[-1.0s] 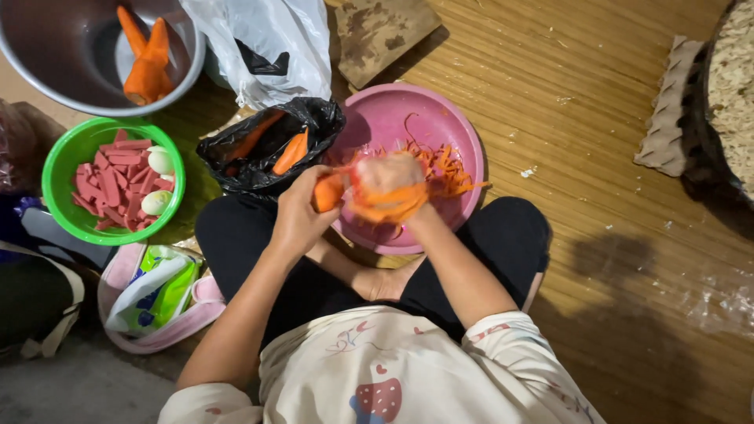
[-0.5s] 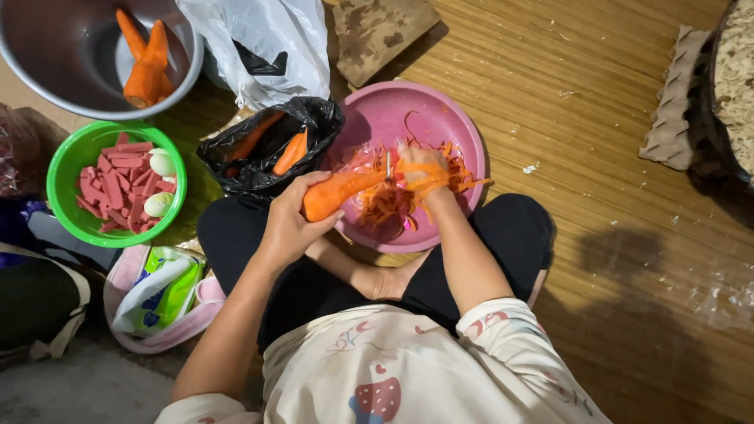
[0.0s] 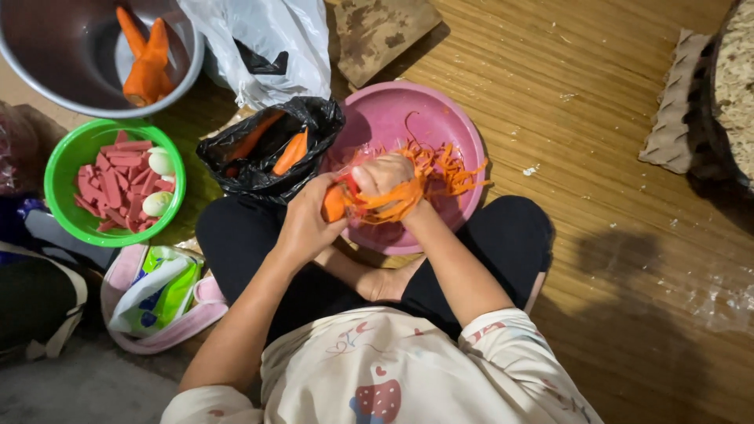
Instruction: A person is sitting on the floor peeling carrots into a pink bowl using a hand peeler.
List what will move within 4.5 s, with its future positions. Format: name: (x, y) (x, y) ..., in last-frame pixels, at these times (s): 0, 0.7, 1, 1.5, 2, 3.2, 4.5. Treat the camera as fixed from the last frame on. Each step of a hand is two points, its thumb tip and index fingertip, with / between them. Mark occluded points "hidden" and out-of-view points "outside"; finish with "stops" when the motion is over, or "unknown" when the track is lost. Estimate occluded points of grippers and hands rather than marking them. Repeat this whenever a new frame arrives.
large orange carrot: (338, 199) (334, 199) (333, 186) (333, 194) (329, 195) (320, 185) (319, 187)
red hand peeler: (351, 186) (343, 192) (393, 163) (382, 167) (356, 175) (390, 164) (344, 188)
left hand: (345, 219)/(337, 176) (342, 219)/(333, 175) (332, 215)/(323, 176) (330, 221)/(322, 182) (315, 220)/(319, 189) (321, 210)/(299, 179) (319, 193)/(308, 187)
right hand: (351, 173)/(366, 189) (341, 177)/(357, 193) (395, 141)/(403, 155) (386, 151)/(394, 173) (359, 158)/(376, 179) (396, 145)/(410, 169) (383, 149)/(399, 169)

